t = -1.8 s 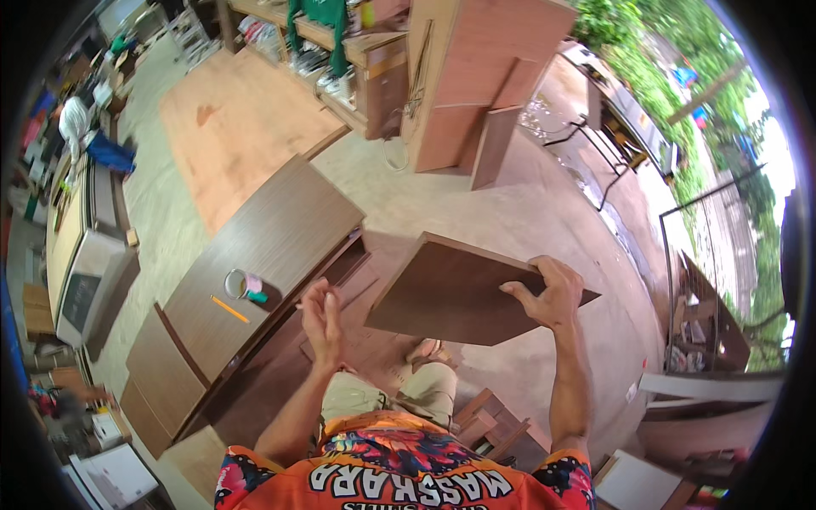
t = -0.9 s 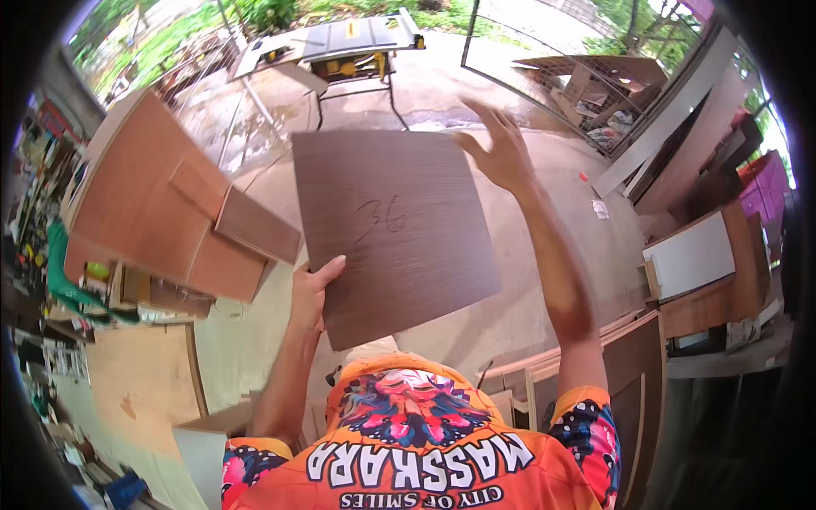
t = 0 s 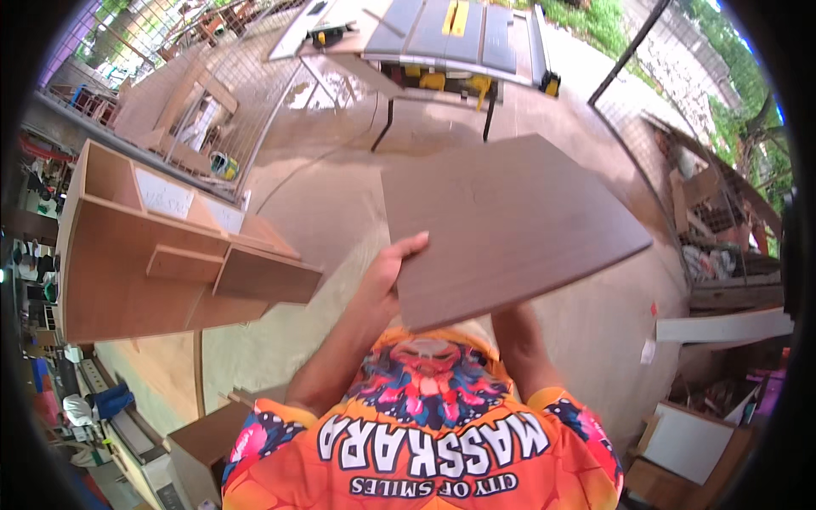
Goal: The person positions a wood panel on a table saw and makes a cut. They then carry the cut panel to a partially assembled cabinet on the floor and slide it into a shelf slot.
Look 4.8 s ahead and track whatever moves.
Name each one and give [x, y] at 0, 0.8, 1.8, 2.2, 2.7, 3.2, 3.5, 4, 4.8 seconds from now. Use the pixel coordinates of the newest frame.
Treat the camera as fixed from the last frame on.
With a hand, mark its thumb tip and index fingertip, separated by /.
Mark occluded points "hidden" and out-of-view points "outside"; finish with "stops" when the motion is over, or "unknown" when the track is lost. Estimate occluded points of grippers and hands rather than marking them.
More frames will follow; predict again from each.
dark brown wood panel: [500, 227] [486, 94] [487, 95] [492, 97] [489, 84] [497, 95] [497, 96] [497, 103] [490, 92]
left hand: [422, 236]/[440, 240] [414, 137]/[430, 147] [439, 98]/[436, 114] [444, 96]/[445, 113] [452, 95]/[456, 111] [398, 93]/[401, 92] [393, 95]/[397, 94] [384, 100]/[392, 101] [446, 100]/[436, 91]
right hand: [476, 245]/[465, 240] [540, 117]/[518, 112] [537, 95]/[539, 115] [535, 99]/[547, 121] [496, 140]/[485, 112] [519, 143]/[501, 116] [516, 148]/[500, 116] [507, 143]/[492, 117] [500, 141]/[486, 112]

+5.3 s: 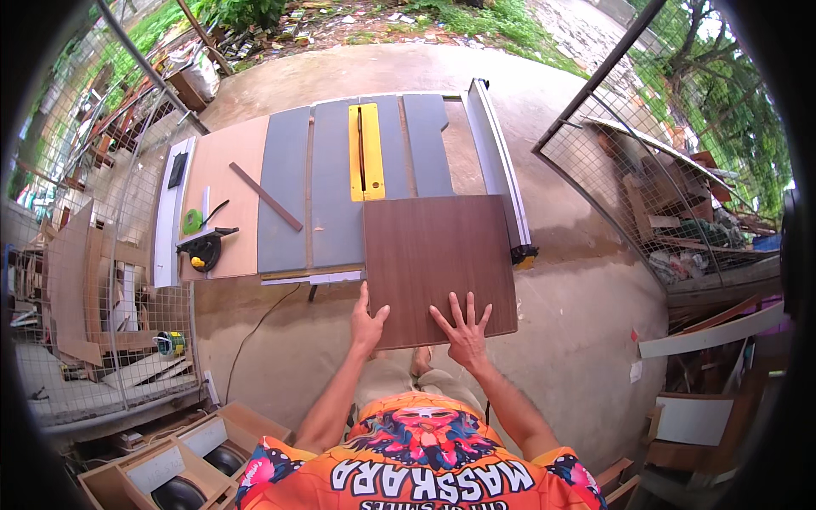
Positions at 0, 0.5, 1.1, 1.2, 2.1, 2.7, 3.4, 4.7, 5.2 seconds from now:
dark brown wood panel: [439, 269] [440, 259] [438, 248] [440, 243] [435, 230] [436, 227] [436, 223] [434, 216] [435, 215]
left hand: [386, 308]/[363, 281] [389, 296]/[361, 270] [388, 282]/[361, 261] [391, 278]/[364, 258] [389, 263]/[360, 245] [387, 261]/[359, 241] [386, 255]/[359, 236] [383, 248]/[357, 229] [383, 246]/[358, 227]
right hand: [455, 336]/[432, 309] [458, 327]/[433, 296] [456, 319]/[432, 284] [462, 317]/[434, 282] [460, 301]/[432, 267] [458, 298]/[430, 263] unknown

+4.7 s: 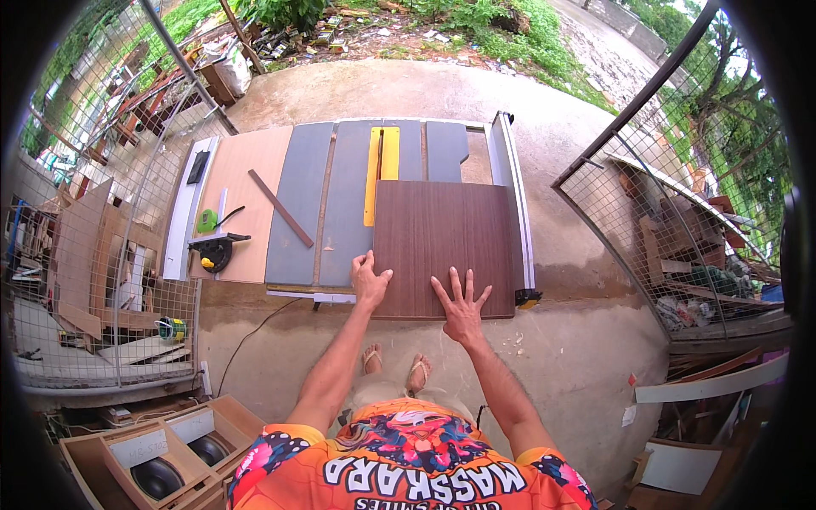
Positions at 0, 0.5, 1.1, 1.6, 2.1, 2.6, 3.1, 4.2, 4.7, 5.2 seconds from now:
dark brown wood panel: [444, 247] [444, 246] [444, 244] [445, 244] [444, 243] [444, 240] [444, 236] [444, 230] stops
left hand: [390, 273]/[366, 251] [390, 270]/[367, 249] [388, 267]/[368, 246] [391, 267]/[367, 245] [393, 275]/[364, 242] [380, 315]/[372, 268] [383, 311]/[375, 265] [384, 306]/[375, 258] [384, 303]/[375, 256] unknown
right hand: [457, 318]/[434, 281] [457, 316]/[435, 278] [456, 312]/[434, 274] [453, 312]/[432, 275] [414, 315]/[410, 282] [417, 313]/[414, 280] [420, 309]/[416, 276] unknown

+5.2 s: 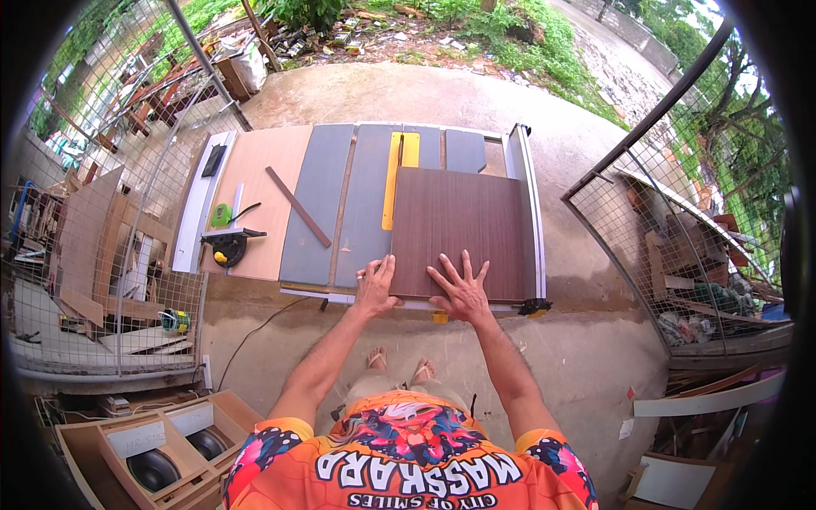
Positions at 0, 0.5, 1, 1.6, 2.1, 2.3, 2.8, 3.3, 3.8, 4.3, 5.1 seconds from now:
dark brown wood panel: [459, 232] [459, 229] [459, 227] [459, 223] [459, 222] [459, 219] [458, 217] [459, 215] [460, 216] [459, 210] [457, 205]

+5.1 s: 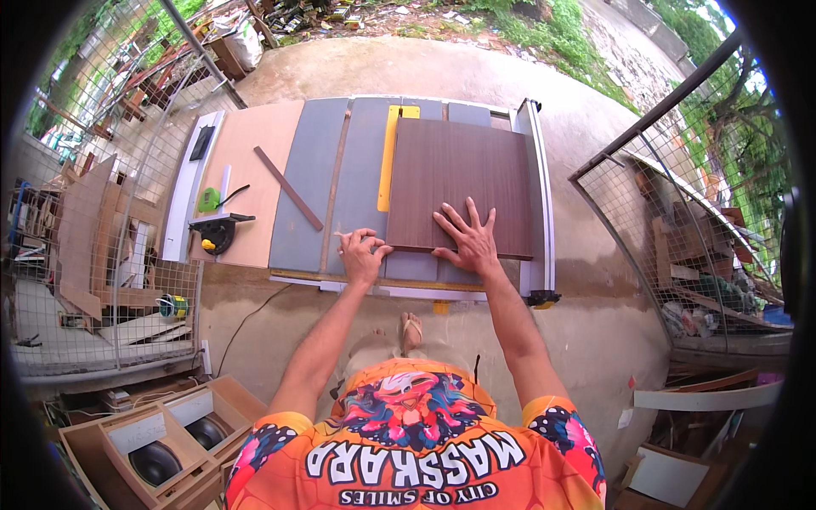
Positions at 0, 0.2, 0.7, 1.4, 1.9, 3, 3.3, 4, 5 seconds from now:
dark brown wood panel: [462, 185] [462, 184] [461, 181] [462, 178] [461, 174] [463, 169] [462, 169] [462, 165] [463, 161]
left hand: [391, 250]/[382, 247] [392, 248]/[383, 246] [391, 244]/[382, 242] [392, 240]/[383, 238] [392, 238]/[382, 234] [392, 231]/[383, 228] [393, 229]/[383, 227] [393, 225]/[382, 224] [392, 220]/[381, 219]

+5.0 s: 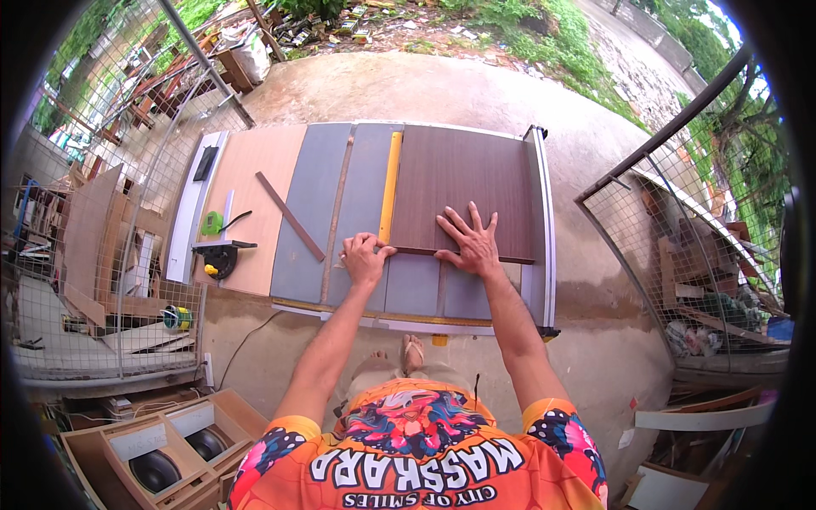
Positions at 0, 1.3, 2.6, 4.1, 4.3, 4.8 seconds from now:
left hand: [393, 250]/[381, 249] [438, 283]/[445, 266] [346, 379]/[338, 367] [344, 379]/[333, 372] [344, 382]/[335, 376] [348, 386]/[338, 381]

